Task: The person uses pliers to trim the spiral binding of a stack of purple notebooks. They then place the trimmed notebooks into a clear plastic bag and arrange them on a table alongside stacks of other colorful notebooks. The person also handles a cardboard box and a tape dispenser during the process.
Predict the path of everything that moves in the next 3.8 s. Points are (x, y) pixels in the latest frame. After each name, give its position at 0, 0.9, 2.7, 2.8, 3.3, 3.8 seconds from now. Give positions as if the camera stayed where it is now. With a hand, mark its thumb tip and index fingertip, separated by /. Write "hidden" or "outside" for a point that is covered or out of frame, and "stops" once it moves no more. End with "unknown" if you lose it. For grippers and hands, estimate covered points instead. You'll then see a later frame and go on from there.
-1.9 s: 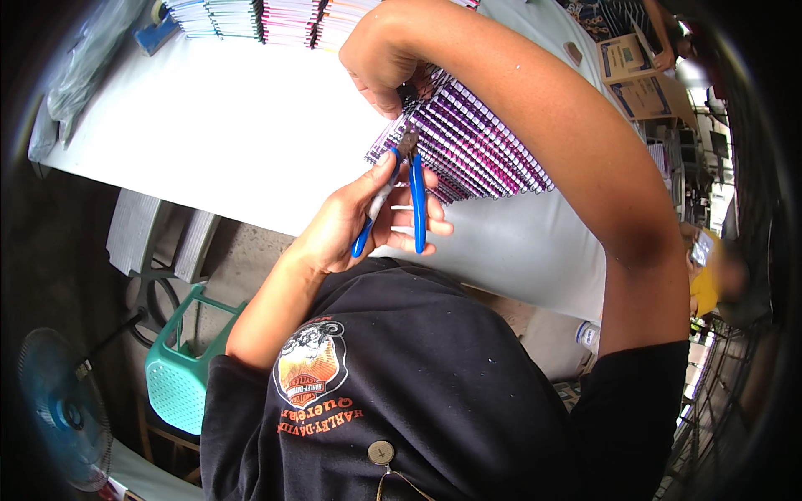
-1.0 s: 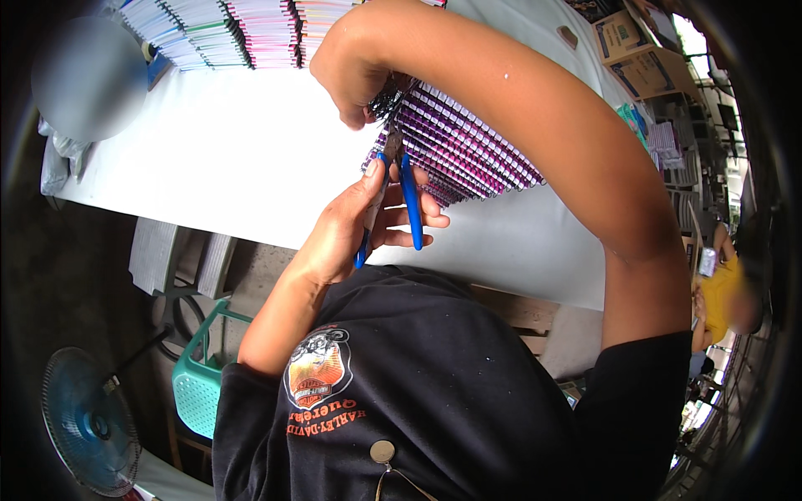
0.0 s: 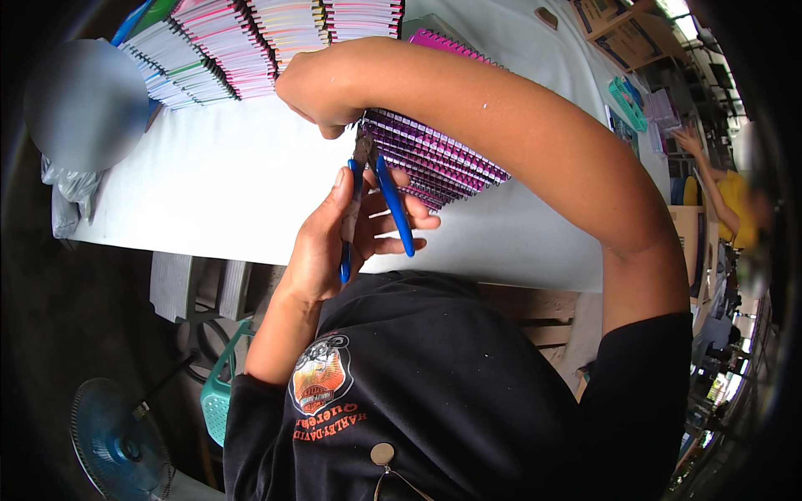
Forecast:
blue-handled pliers: (367, 195) (372, 185) (239, 196) (239, 196) (239, 196) hidden
bunch of black spiral offcuts: (352, 125) (339, 131) (371, 256) (374, 230) (343, 213) (232, 194)
left hand: (334, 160)/(397, 180) (327, 150)/(400, 168) (347, 211)/(350, 198) (343, 211)/(344, 194) (337, 220)/(346, 202) (244, 173)/(255, 182)
right hand: (343, 121)/(333, 116) (326, 126)/(329, 109) (377, 234)/(365, 244) (363, 222)/(367, 221) (340, 221)/(349, 207) (208, 186)/(212, 183)

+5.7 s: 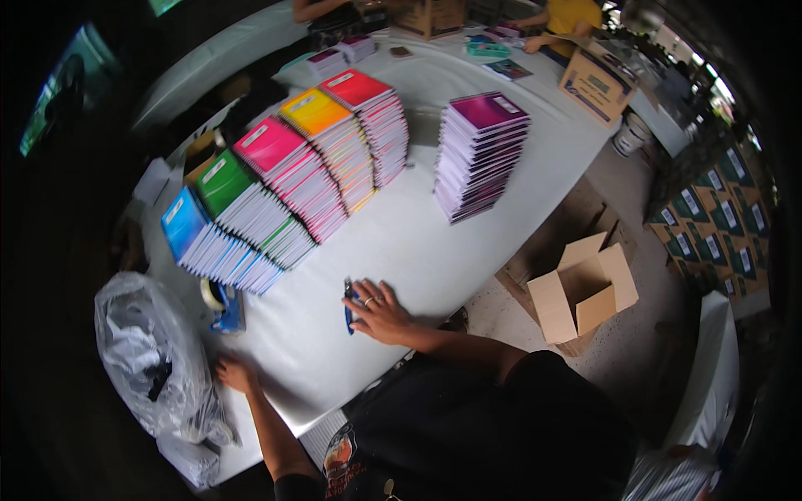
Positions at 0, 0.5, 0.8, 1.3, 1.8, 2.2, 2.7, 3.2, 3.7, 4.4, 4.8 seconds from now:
blue-handled pliers: (350, 304) (357, 288) (357, 288) (357, 288) (357, 288) (357, 288) (362, 276) (404, 243) (475, 160) (493, 161) (507, 164)
left hand: (231, 352)/(218, 354) (401, 236)/(401, 220) (403, 188)/(400, 172) (405, 190)/(402, 182) (206, 328)/(207, 319) (169, 347)/(152, 358) (347, 296)/(317, 305) (381, 275)/(359, 270) (406, 227)/(423, 205) (488, 174)/(482, 184) (468, 187)/(496, 163)
right hand: (355, 326)/(348, 297) (484, 272)/(487, 252) (513, 245)/(510, 229) (510, 229)/(504, 219) (518, 221)/(514, 214) (520, 221)/(514, 211) (509, 229)/(504, 218) (499, 214)/(495, 208) (508, 130)/(501, 116) (487, 146)/(479, 128) (486, 145)/(479, 127)

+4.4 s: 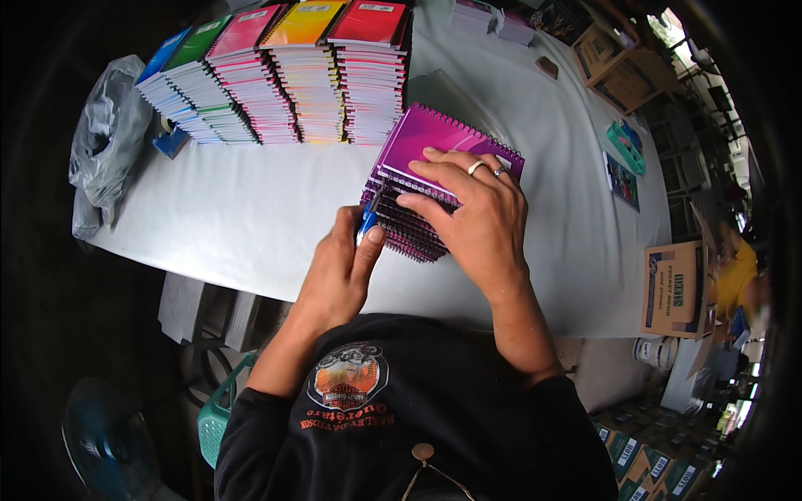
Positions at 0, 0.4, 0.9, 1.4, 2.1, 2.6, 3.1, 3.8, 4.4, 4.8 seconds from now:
blue-handled pliers: (371, 215) (357, 236) (359, 245) (357, 236) (358, 226) (359, 229) (358, 234) (351, 235) (354, 239) (350, 245)
left hand: (372, 225)/(379, 229) (327, 214)/(395, 225) (341, 223)/(389, 241) (335, 209)/(393, 230) (364, 232)/(370, 239) (370, 233)/(366, 236) (364, 235)/(371, 239) (361, 236)/(354, 242) (355, 244)/(369, 251) (359, 250)/(360, 255)
right hand: (412, 195)/(423, 165) (414, 193)/(423, 164) (415, 192)/(424, 165) (413, 193)/(423, 165) (413, 207)/(421, 165) (418, 211)/(420, 162) (418, 218)/(417, 159) (416, 226)/(416, 157) (414, 234)/(413, 157) (414, 234)/(414, 158)

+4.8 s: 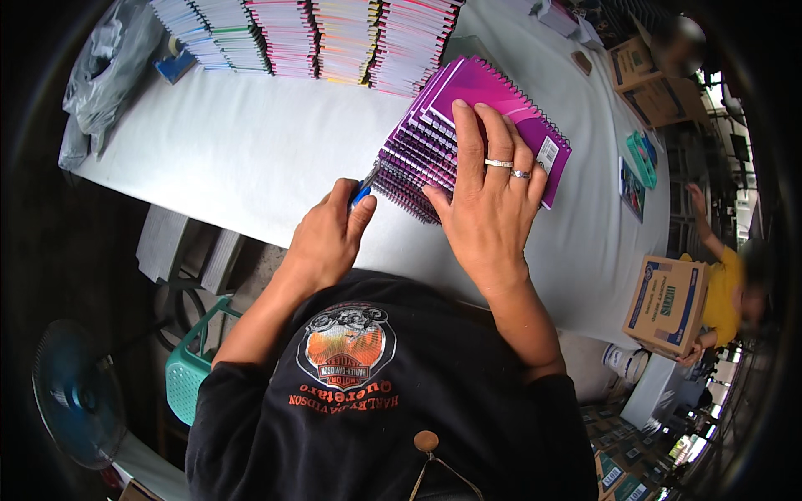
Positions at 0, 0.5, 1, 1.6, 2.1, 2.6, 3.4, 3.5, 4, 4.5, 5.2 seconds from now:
blue-handled pliers: (365, 188) (366, 202) (354, 205) (361, 208) (357, 207) (358, 206) (363, 191) (364, 192) (366, 195) (365, 199) (360, 220)
left hand: (370, 196)/(367, 202) (356, 179)/(382, 200) (338, 177)/(387, 201) (351, 178)/(394, 205) (343, 178)/(388, 201) (345, 179)/(390, 200) (364, 191)/(364, 198) (367, 193)/(371, 201) (372, 199)/(366, 199) (371, 203)/(368, 204) (349, 193)/(387, 212)
right hand: (434, 188)/(461, 104) (440, 185)/(442, 108) (443, 186)/(440, 112) unknown

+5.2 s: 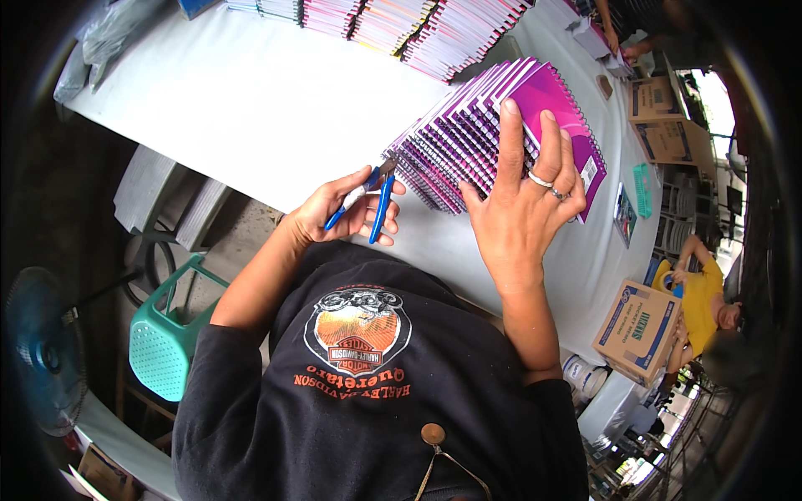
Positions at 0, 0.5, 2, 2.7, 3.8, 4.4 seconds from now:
blue-handled pliers: (372, 193) (388, 178) (373, 194) (373, 187) (390, 171) (371, 188)
left hand: (367, 163)/(402, 190) (391, 178)/(401, 186) (373, 166)/(400, 193) (371, 158)/(399, 184) (396, 177)/(381, 177) (371, 160)/(397, 186)
right hand: (466, 183)/(505, 105) (471, 191)/(512, 114) (432, 196)/(451, 179) (432, 195)/(463, 173) (434, 196)/(473, 177) (431, 191)/(461, 172)

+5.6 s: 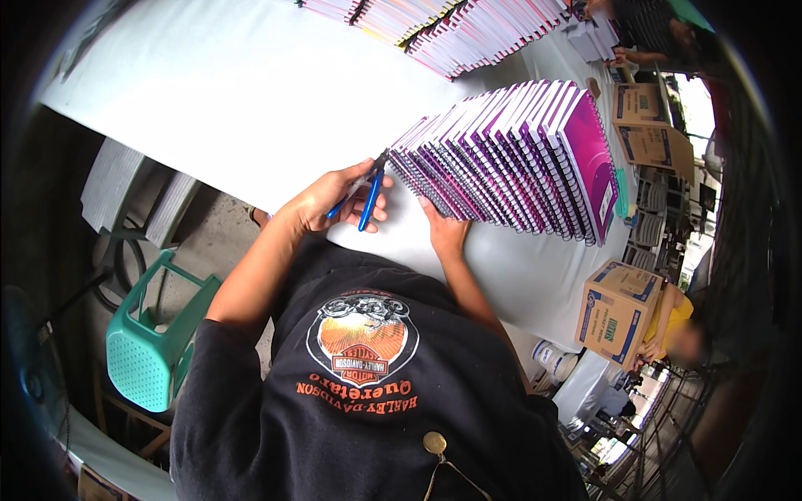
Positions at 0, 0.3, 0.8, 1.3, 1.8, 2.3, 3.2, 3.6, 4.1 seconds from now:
blue-handled pliers: (367, 187) (368, 190) (369, 189) (368, 199) (376, 169) (357, 182) (350, 183) (348, 178) (286, 105)
left hand: (368, 160)/(391, 188) (370, 161)/(393, 191) (373, 160)/(394, 189) (374, 167)/(388, 194) (382, 174)/(364, 183) (367, 159)/(368, 185) (354, 155)/(375, 188) (354, 154)/(372, 186) (296, 122)/(275, 107)
right hand: (422, 197)/(440, 182) (418, 199)/(440, 183) (422, 198)/(443, 182) (420, 196)/(443, 179) (416, 194)/(444, 177) (411, 196)/(443, 177) (415, 192)/(435, 178) (412, 193)/(440, 177) (413, 211)/(446, 179)

